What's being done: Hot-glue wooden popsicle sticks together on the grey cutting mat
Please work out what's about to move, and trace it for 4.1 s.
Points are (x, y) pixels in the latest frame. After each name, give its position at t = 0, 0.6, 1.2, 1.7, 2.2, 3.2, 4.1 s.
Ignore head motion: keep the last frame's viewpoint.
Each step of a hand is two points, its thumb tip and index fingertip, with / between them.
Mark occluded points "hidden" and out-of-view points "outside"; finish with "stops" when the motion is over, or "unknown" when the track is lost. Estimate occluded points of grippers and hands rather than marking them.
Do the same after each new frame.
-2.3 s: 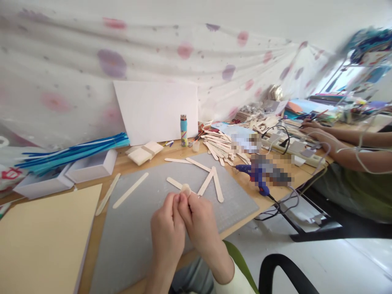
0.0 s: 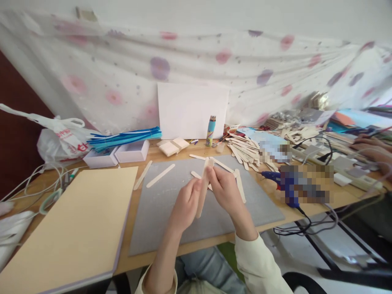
wooden popsicle stick: (203, 183) (199, 181) (201, 177) (209, 186) (190, 183) (194, 190) (194, 190)
wooden popsicle stick: (205, 189) (205, 182) (204, 178) (211, 195) (194, 183) (198, 190) (208, 186)
left hand: (202, 177)/(205, 193) (197, 183)/(205, 199) (199, 178)/(202, 195) (207, 184)/(207, 204) (191, 185)/(194, 202) (186, 213)/(193, 226) (188, 203)/(196, 223)
right hand: (206, 167)/(211, 184) (201, 183)/(206, 199) (204, 179)/(207, 196) (213, 182)/(215, 201) (195, 198)/(197, 215) (192, 199)/(192, 225) (206, 190)/(213, 225)

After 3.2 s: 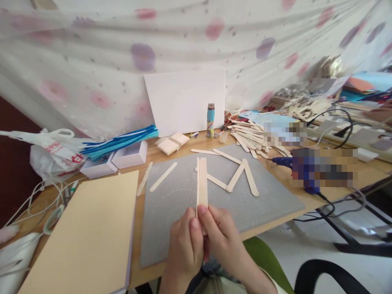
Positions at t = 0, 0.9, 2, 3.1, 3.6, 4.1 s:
wooden popsicle stick: (199, 194) (198, 195) (188, 228) (173, 212) (186, 213) (198, 213)
wooden popsicle stick: (203, 194) (215, 191) (213, 227) (193, 231) (210, 175) (221, 178)
left hand: (193, 221)/(203, 235) (194, 212)/(205, 231) (179, 203)/(188, 216) (172, 208)/(191, 207) unknown
right hand: (197, 207)/(201, 235) (213, 197)/(226, 236) (205, 185)/(213, 208) (179, 231)/(184, 242) (202, 171)/(208, 163) (204, 200)/(212, 220)

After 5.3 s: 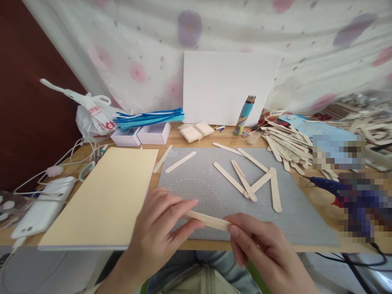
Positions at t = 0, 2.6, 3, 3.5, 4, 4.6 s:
three-stick U-shaped frame: (260, 183) (255, 185) (253, 188) (256, 192) (248, 176) (235, 191)
left hand: (198, 216)/(199, 203) (216, 182)/(219, 186) (211, 197)/(215, 191) (233, 189)/(241, 191) (218, 159)/(218, 158) (233, 214)/(241, 204)
right hand: (227, 224)/(221, 241) (256, 200)/(245, 194) (255, 204)/(241, 200) (261, 197)/(254, 188) (269, 193)/(255, 190) (296, 201)/(291, 198)

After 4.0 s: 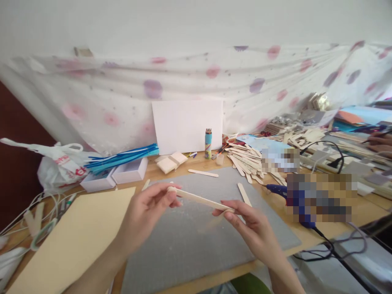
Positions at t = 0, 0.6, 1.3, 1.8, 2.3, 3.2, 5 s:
three-stick U-shaped frame: (201, 200) (208, 214) (219, 211) stops
wooden popsicle stick: (245, 197) (245, 197) (236, 201) (238, 200) (234, 195) (247, 203) (247, 203)
left hand: (176, 190)/(179, 189) (211, 239)/(216, 226) (201, 222)/(203, 222) (191, 200)/(187, 201) stops
right hand: (224, 210)/(215, 210) (255, 210)/(254, 208) (244, 209)/(249, 219) (247, 208)/(251, 218) (235, 207)/(239, 219) (346, 223)/(338, 213) (340, 209)/(346, 201)

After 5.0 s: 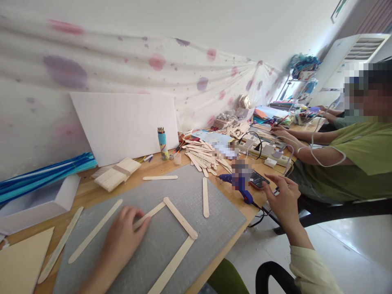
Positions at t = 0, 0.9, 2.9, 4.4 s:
three-stick U-shaped frame: (181, 218) (181, 218) (182, 214) (138, 226)
left hand: (148, 214)/(143, 219) (148, 215)/(142, 219) (140, 210)/(141, 210) (122, 199)/(133, 191)
right hand: (264, 182)/(266, 175) (269, 185)/(265, 179) (197, 230)/(197, 208) (202, 200)/(207, 202)

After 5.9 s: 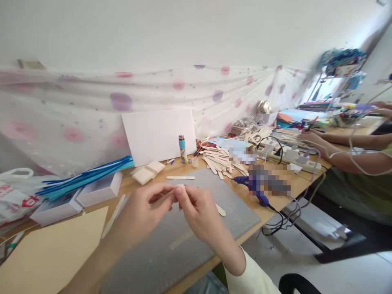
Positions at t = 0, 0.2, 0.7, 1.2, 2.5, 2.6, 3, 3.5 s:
three-stick U-shaped frame: (187, 208) (186, 216) (183, 218) (155, 218) (118, 223) stops
wooden popsicle stick: (216, 207) (216, 207) (216, 207) (206, 197) (198, 177) (198, 176) (193, 183) (207, 208)
wooden popsicle stick: (181, 177) (181, 177) (181, 177) (181, 177) (178, 173) (178, 173) (171, 191) (165, 226)
left hand: (178, 192)/(179, 195) (176, 194)/(175, 201) (171, 196)/(172, 194) (152, 196)/(153, 197) unknown
right hand: (176, 188)/(180, 209) (173, 191)/(187, 214) (169, 191)/(177, 218) (196, 208)/(197, 214) (195, 172)/(196, 172) (195, 171)/(195, 172) (192, 183)/(197, 184) (204, 205)/(210, 210)

